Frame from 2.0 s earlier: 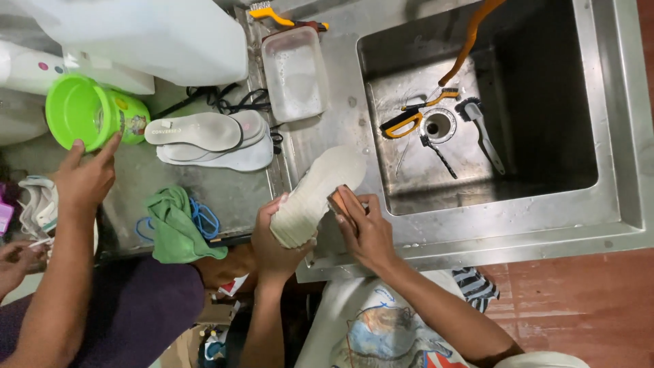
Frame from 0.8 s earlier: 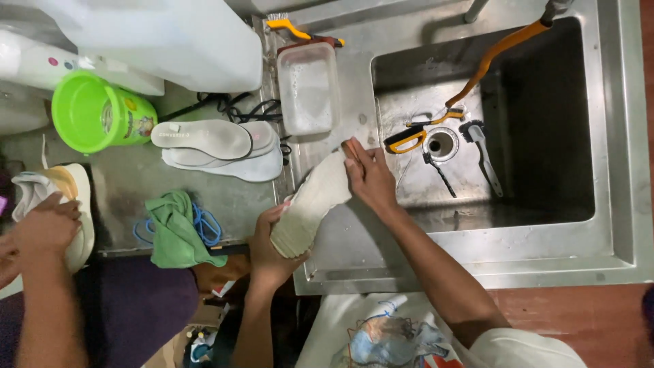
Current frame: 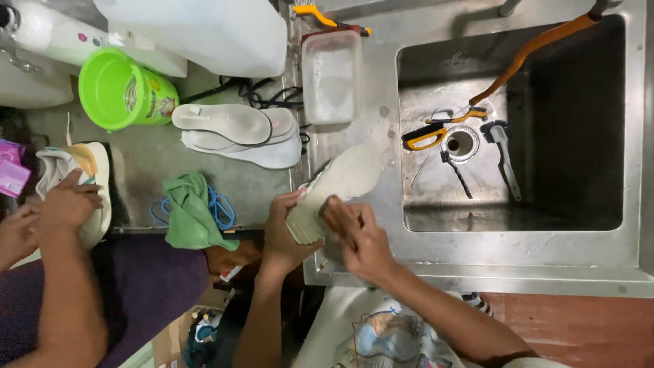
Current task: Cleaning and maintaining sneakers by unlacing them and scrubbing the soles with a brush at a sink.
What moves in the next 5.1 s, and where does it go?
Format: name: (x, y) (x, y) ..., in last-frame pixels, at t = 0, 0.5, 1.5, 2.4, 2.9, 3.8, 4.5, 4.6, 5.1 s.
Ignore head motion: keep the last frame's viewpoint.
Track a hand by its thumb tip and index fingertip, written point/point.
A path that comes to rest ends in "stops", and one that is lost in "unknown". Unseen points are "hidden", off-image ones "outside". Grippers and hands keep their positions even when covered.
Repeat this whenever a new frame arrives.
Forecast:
white sneaker with cream ribbed sole: (331, 193) (333, 197) (335, 193) (339, 199) (337, 197) (359, 195) (357, 198) (347, 207) (345, 207)
wooden scrub brush: (338, 219) (337, 225) (345, 230) (363, 185) (346, 219) (368, 245) (374, 241) (365, 208) (360, 195)
left hand: (321, 240)/(300, 198) (341, 238)/(305, 204) (328, 231)/(304, 201) (338, 239)/(312, 204) (337, 238)/(306, 207) (363, 227)/(346, 198) (362, 233)/(349, 199) (360, 233)/(347, 203) (359, 237)/(337, 203)
right hand: (344, 233)/(336, 201) (337, 235)/(335, 206) (341, 240)/(346, 205) (357, 197)/(360, 168) (337, 235)/(340, 199) (362, 257)/(366, 221) (369, 254)/(373, 215) (362, 221)/(365, 184) (357, 209)/(359, 169)

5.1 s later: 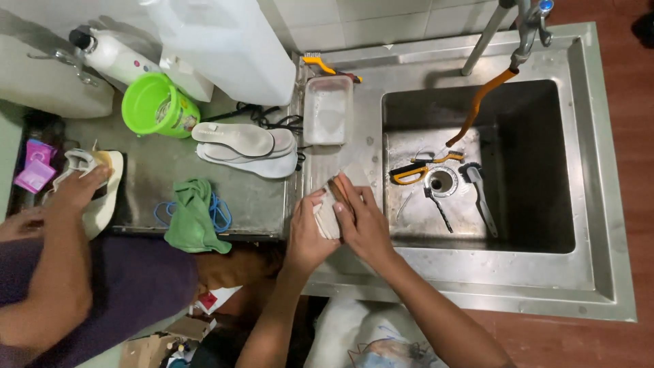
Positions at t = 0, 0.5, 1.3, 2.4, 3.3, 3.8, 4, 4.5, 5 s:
white sneaker with cream ribbed sole: (329, 208) (339, 203) (417, 217) (401, 243) (403, 244) stops
wooden scrub brush: (341, 195) (408, 209) (423, 203) stops
orange rubber hose: (477, 102) (477, 102) (475, 109) (474, 121) (474, 121) (475, 124) (474, 125) (484, 126) (481, 125)
left hand: (340, 237)/(322, 202) (344, 244)/(312, 208) (424, 263)/(406, 219) (407, 281)/(392, 244) (409, 282)/(394, 247) (412, 281)/(395, 245) (418, 279)/(396, 244) stops
right hand: (338, 207)/(342, 174) (399, 202)/(416, 216) (447, 158)/(446, 150) (438, 184)/(438, 181) (436, 187)/(439, 182) (445, 191)/(442, 188) (443, 191)/(443, 188) (451, 188)/(451, 188) (453, 185)/(450, 182)

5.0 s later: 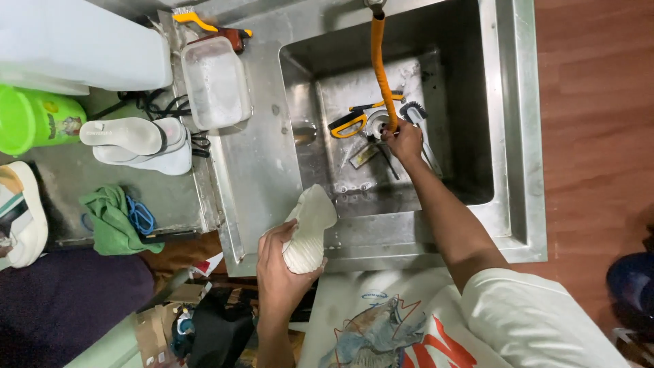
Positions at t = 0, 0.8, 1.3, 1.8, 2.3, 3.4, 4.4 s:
white sneaker with cream ribbed sole: (309, 228) (353, 179) (353, 181) (353, 181) (352, 182) (350, 185) (236, 242)
orange rubber hose: (380, 74) (385, 79) (384, 80) (385, 82) (392, 90) (391, 97) (404, 69)
left hand: (323, 261)/(296, 231) (352, 175)/(339, 165) (346, 204)/(337, 176) (347, 204)/(336, 176) (343, 202)/(335, 175) (347, 198)/(336, 177) (258, 264)/(217, 233)
right hand: (389, 132)/(386, 127) (396, 146)/(395, 145) (385, 151)/(386, 154) (381, 157)/(381, 156) (371, 162)/(371, 161) (357, 166)/(356, 162) (412, 138)/(413, 141)

